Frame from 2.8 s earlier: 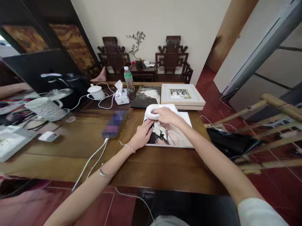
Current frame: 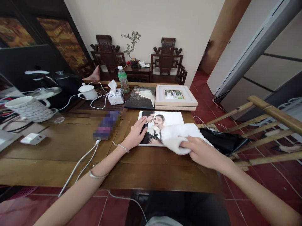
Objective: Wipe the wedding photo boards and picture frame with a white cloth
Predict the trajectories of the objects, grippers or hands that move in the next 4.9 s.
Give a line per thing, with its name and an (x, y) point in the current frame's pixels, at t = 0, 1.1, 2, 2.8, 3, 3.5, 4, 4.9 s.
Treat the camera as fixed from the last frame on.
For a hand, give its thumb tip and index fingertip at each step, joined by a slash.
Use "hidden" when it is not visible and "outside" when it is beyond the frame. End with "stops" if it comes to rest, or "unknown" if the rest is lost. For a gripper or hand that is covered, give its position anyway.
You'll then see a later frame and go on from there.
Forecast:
white fluffy cloth: (182, 137) (172, 123) (169, 134) (169, 148) (167, 129) (155, 130) (171, 119) (185, 134)
right hand: (194, 151)/(177, 149) (180, 135)/(166, 133) (175, 148)/(159, 145) (173, 169)/(157, 166) (171, 142)/(158, 138) (152, 147)/(142, 149) (173, 130)/(161, 127) (194, 151)/(179, 149)

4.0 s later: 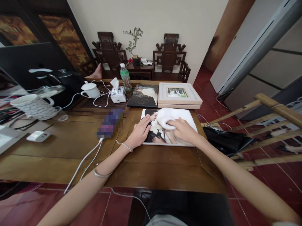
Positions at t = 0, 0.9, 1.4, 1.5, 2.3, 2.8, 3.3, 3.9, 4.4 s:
white fluffy cloth: (175, 117) (190, 133) (182, 117) (181, 113) (186, 127) (183, 116) (188, 135) (184, 123) (181, 128)
right hand: (177, 129)/(165, 125) (199, 151)/(183, 148) (189, 128)/(175, 125) (187, 122)/(175, 120) (195, 142)/(180, 138) (190, 127)/(175, 123) (199, 152)/(180, 148) (190, 137)/(175, 133) (188, 141)/(171, 138)

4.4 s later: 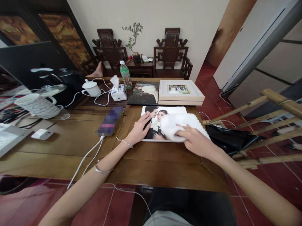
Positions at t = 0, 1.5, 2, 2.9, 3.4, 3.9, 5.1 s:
white fluffy cloth: (182, 126) (170, 112) (172, 131) (174, 135) (156, 108) (181, 109) (181, 109)
right hand: (189, 139)/(171, 136) (170, 122)/(160, 120) (178, 145)/(162, 143) (183, 149)/(165, 151) (155, 115)/(145, 115) (187, 114)/(175, 113) (189, 113)/(176, 113)

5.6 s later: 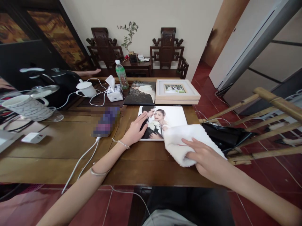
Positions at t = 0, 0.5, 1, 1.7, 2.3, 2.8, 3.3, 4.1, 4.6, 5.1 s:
white fluffy cloth: (189, 143) (174, 110) (177, 121) (168, 111) (171, 134) (164, 116) (163, 112) (163, 111) (166, 136) (157, 106)
right hand: (201, 161)/(184, 160) (179, 117)/(167, 116) (183, 134)/(168, 133) (168, 119)/(159, 117) (175, 149)/(159, 147) (165, 125)/(153, 123) (164, 123)/(154, 122) (163, 121)/(152, 120) (171, 150)/(156, 151) (154, 113)/(147, 113)

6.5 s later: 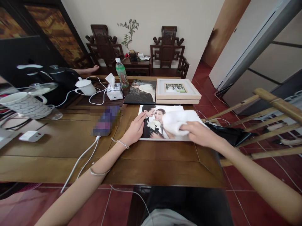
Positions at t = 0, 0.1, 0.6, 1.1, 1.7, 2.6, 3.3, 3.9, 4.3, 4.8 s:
white fluffy cloth: (182, 122) (180, 114) (183, 119) (185, 132) (177, 109) (169, 109) (175, 142) (165, 107) (167, 126) (166, 125)
right hand: (193, 133)/(177, 132) (189, 122)/(174, 121) (191, 130)/(177, 128) (196, 145)/(178, 143) (182, 119)/(169, 117) (171, 116)/(161, 116) (182, 158)/(163, 157) (163, 116)/(155, 115) (171, 140)/(156, 140) (170, 136)/(156, 136)

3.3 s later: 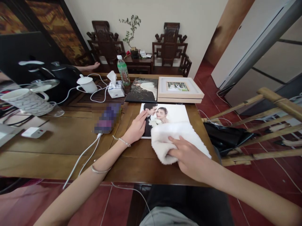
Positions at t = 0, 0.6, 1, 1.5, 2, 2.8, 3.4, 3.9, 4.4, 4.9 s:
white fluffy cloth: (176, 141) (167, 106) (169, 125) (167, 123) (161, 117) (158, 103) (173, 105) (188, 136) (180, 111) (184, 116)
left hand: (146, 121)/(150, 112) (145, 121)/(150, 112) (145, 121)/(150, 112) (146, 121)/(150, 112) (142, 115)/(145, 107) (145, 120)/(148, 113) stops
right hand: (183, 157)/(165, 155) (165, 115)/(157, 113) (172, 139)/(157, 139) (172, 134)/(157, 134) (157, 131)/(147, 130) (155, 111)/(149, 112) (173, 108)/(168, 110) (197, 151)/(179, 150) (189, 118)/(176, 118) (191, 126)/(177, 124)

